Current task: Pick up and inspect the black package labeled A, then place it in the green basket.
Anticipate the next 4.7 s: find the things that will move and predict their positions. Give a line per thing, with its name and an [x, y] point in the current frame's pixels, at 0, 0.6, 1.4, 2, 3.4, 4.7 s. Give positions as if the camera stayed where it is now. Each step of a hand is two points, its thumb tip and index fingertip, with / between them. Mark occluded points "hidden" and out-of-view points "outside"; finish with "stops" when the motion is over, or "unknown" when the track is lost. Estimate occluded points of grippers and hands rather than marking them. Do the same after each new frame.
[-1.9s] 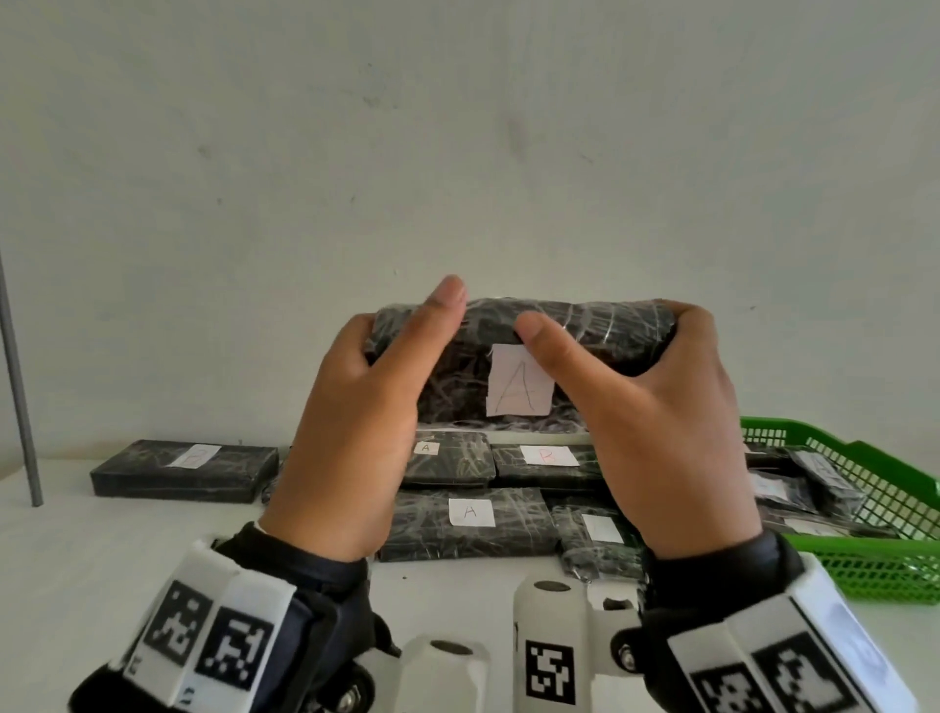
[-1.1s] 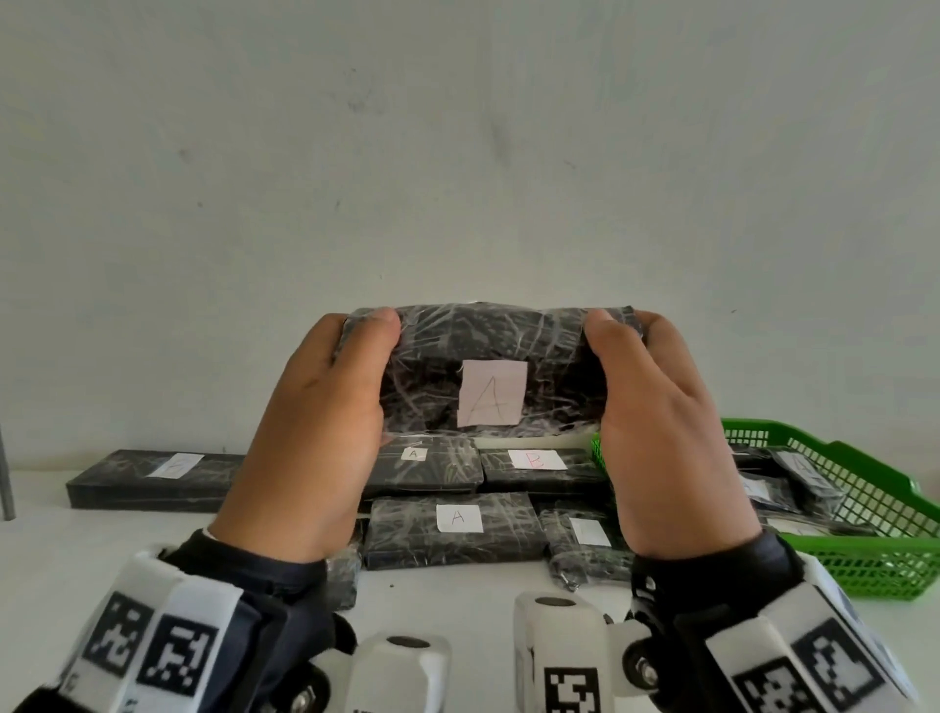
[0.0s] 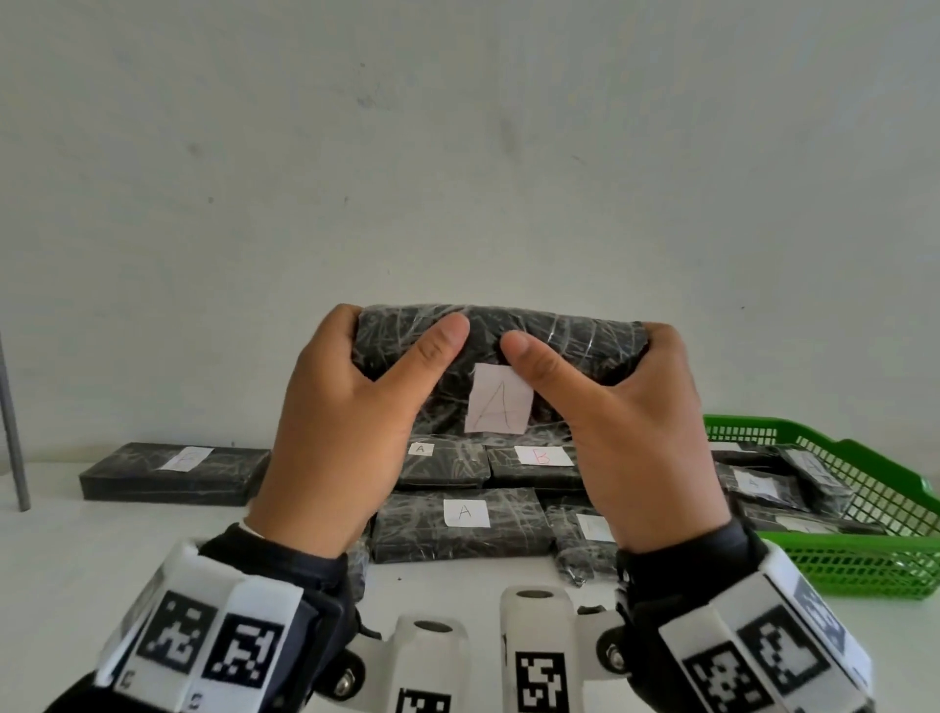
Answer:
black wrapped package labeled A: [499, 372] [502, 367] [498, 374] [521, 373] [512, 369] [519, 365]
left hand: [466, 317]/[427, 342] [452, 296]/[434, 323] [422, 323]/[439, 328] [472, 346]/[442, 328] [494, 333]/[467, 349] [404, 313]/[428, 335]
right hand: [517, 334]/[588, 323] [564, 325]/[595, 339] [561, 336]/[560, 342] [550, 454]/[550, 324] [521, 341]/[604, 319] [624, 322]/[588, 311]

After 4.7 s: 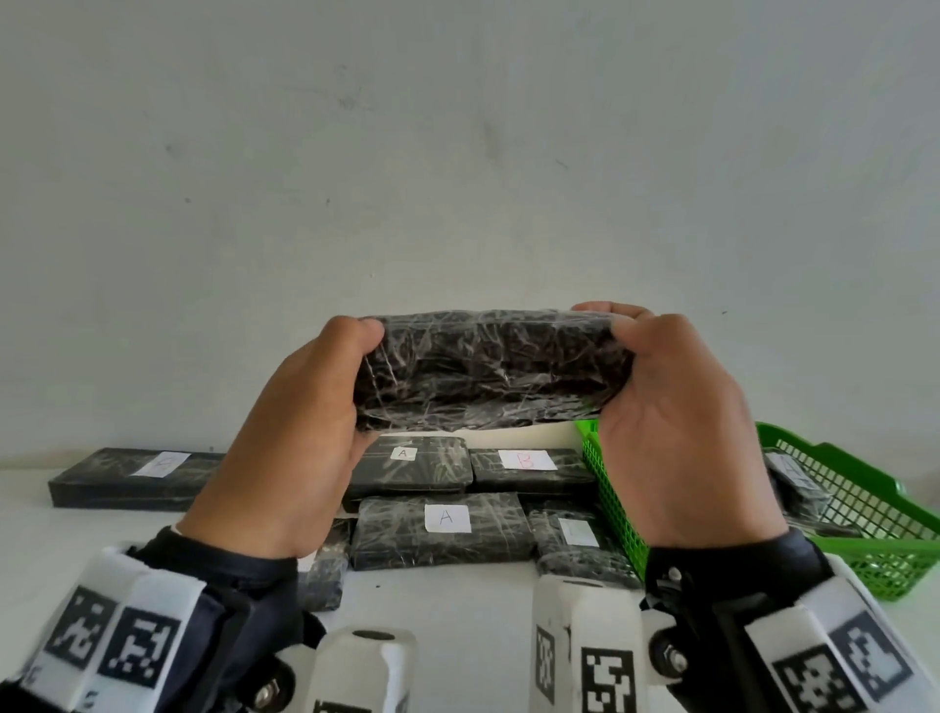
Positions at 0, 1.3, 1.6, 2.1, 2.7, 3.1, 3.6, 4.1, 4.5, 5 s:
black wrapped package labeled A: [492, 370] [465, 360] [470, 357] [482, 372] [493, 375] [477, 370] [472, 354] [485, 363] [499, 369] [490, 372]
left hand: [378, 317]/[400, 340] [383, 327]/[423, 344] [412, 333]/[416, 322] [451, 357]/[435, 336] [422, 352]/[416, 362] [396, 347]/[388, 362] [393, 324]/[417, 332] [441, 359]/[433, 325] [445, 349]/[451, 334] [408, 336]/[437, 358]
right hand: [596, 327]/[560, 316] [581, 300]/[553, 359] [552, 304]/[542, 358] [486, 352]/[527, 347] [521, 349]/[549, 360] [564, 324]/[543, 362] [592, 296]/[567, 364] [552, 319]/[545, 354] [530, 331]/[553, 343] [512, 403]/[558, 290]

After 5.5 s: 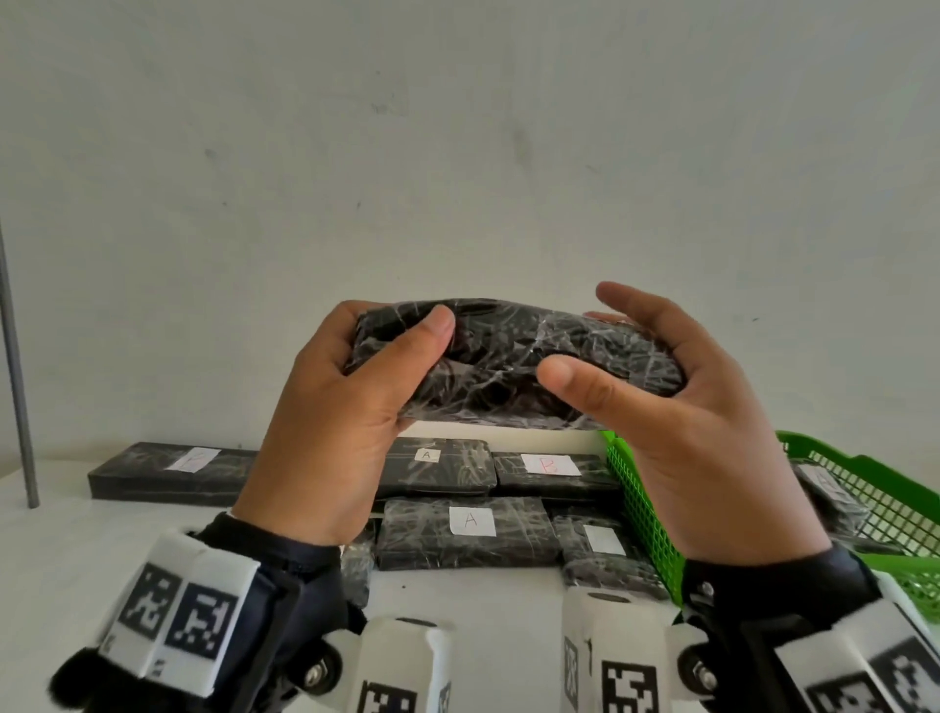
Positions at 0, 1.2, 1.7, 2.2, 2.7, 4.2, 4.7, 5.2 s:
black wrapped package labeled A: [514, 363] [520, 381] [520, 391] [532, 380] [530, 380] [539, 369] [495, 371] [499, 381]
left hand: [455, 330]/[435, 329] [508, 359]/[463, 344] [491, 388]/[461, 355] [459, 369]/[460, 345] [456, 357]/[476, 361] [524, 344]/[545, 348] [485, 338]/[470, 384] [484, 382]/[526, 347]
right hand: [554, 367]/[592, 286] [530, 371]/[582, 351] [528, 407]/[583, 361] [627, 383]/[607, 318] [610, 347]/[585, 354] [486, 432]/[534, 326] [448, 417]/[475, 361] [525, 387]/[481, 385]

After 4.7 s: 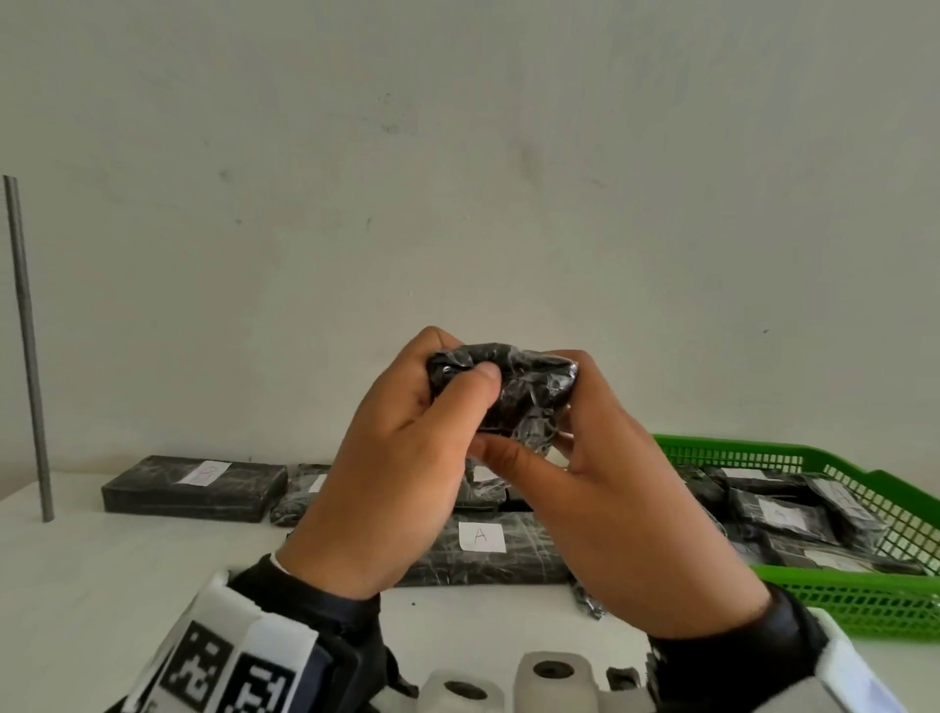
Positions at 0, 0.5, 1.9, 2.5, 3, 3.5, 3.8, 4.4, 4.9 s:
black wrapped package labeled A: [507, 391] [512, 402] [511, 421] [502, 379] [507, 407] [513, 416] [511, 446] [582, 437] [591, 515]
left hand: [497, 359]/[482, 403] [497, 403]/[538, 369] [507, 414]/[488, 329] [539, 422]/[517, 350] [499, 414]/[525, 399] [507, 413]/[531, 400] [514, 403]/[518, 372] [584, 518]/[535, 352] [547, 597]/[492, 455]
right hand: [461, 437]/[487, 381] [538, 408]/[494, 406] [533, 414]/[569, 342] unknown

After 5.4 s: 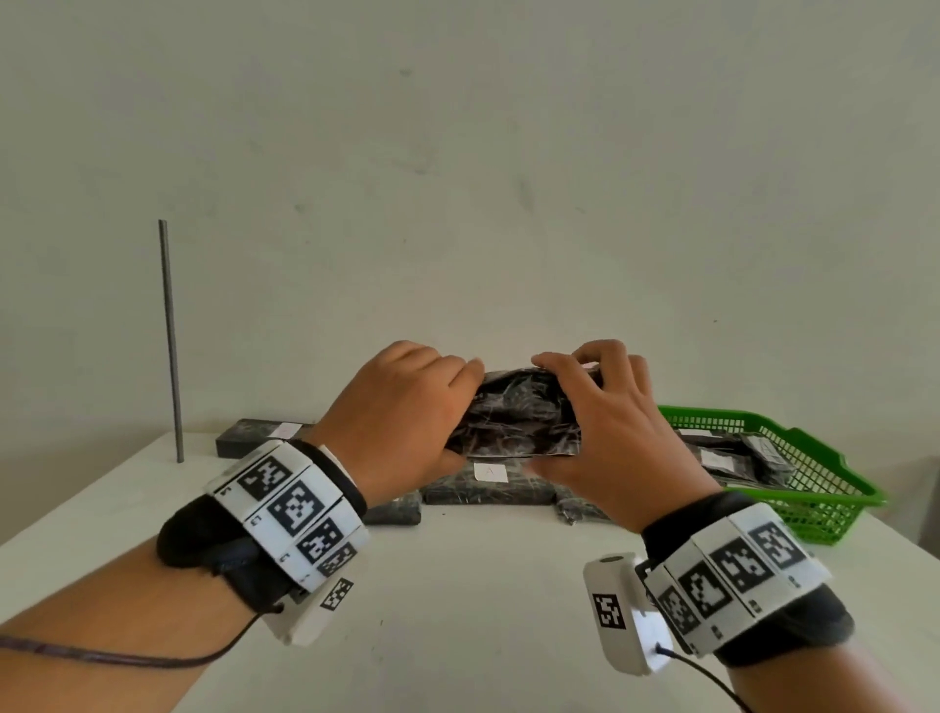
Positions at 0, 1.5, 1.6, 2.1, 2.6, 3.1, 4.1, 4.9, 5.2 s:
black wrapped package labeled A: [514, 413] [521, 423] [532, 433] [625, 428] [692, 421] [712, 418] [736, 471] [692, 482] [691, 479]
left hand: [446, 473]/[455, 376] [492, 459]/[492, 386] [501, 459]/[507, 385] [648, 413]/[609, 419] [685, 485]/[661, 407] [689, 396]/[667, 419] [637, 462]/[626, 440] [663, 477]/[629, 456] [654, 448]/[637, 441]
right hand: [521, 455]/[534, 352] [557, 469]/[554, 379] [563, 478]/[567, 404] [616, 452]/[602, 480] [712, 410]/[689, 400] [738, 406]/[750, 401] [775, 460]/[766, 462] [723, 475]/[746, 479] [670, 437]/[689, 460]

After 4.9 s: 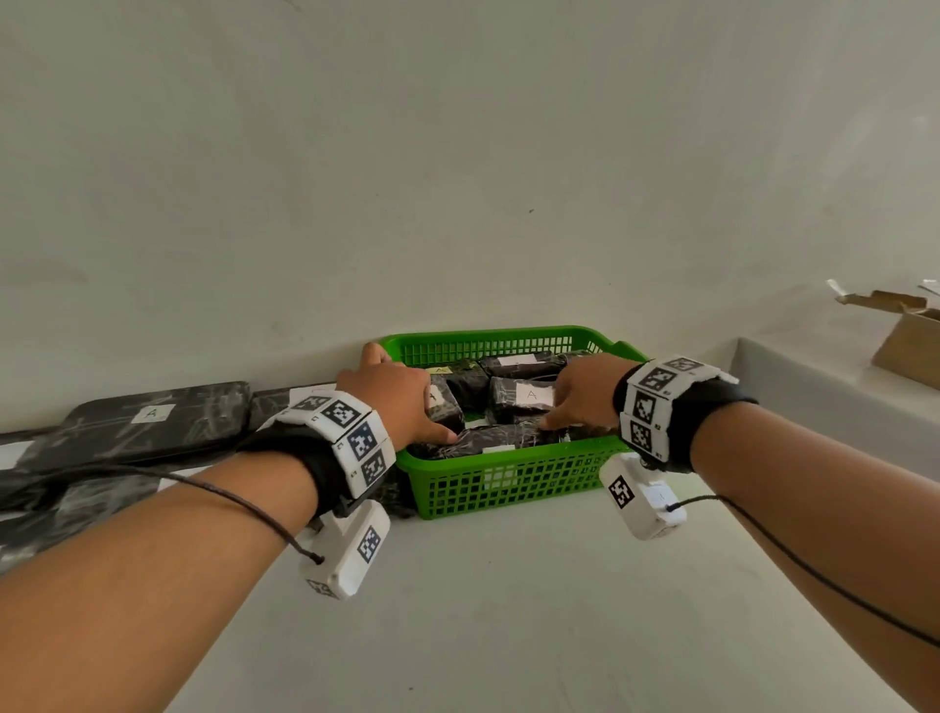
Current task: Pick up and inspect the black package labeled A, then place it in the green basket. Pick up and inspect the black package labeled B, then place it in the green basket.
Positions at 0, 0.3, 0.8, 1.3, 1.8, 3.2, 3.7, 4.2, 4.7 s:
left hand: [463, 437]/[422, 412] [441, 404]/[420, 396] outside outside outside unknown
right hand: [535, 421]/[563, 417] [459, 388]/[490, 412] outside outside outside unknown

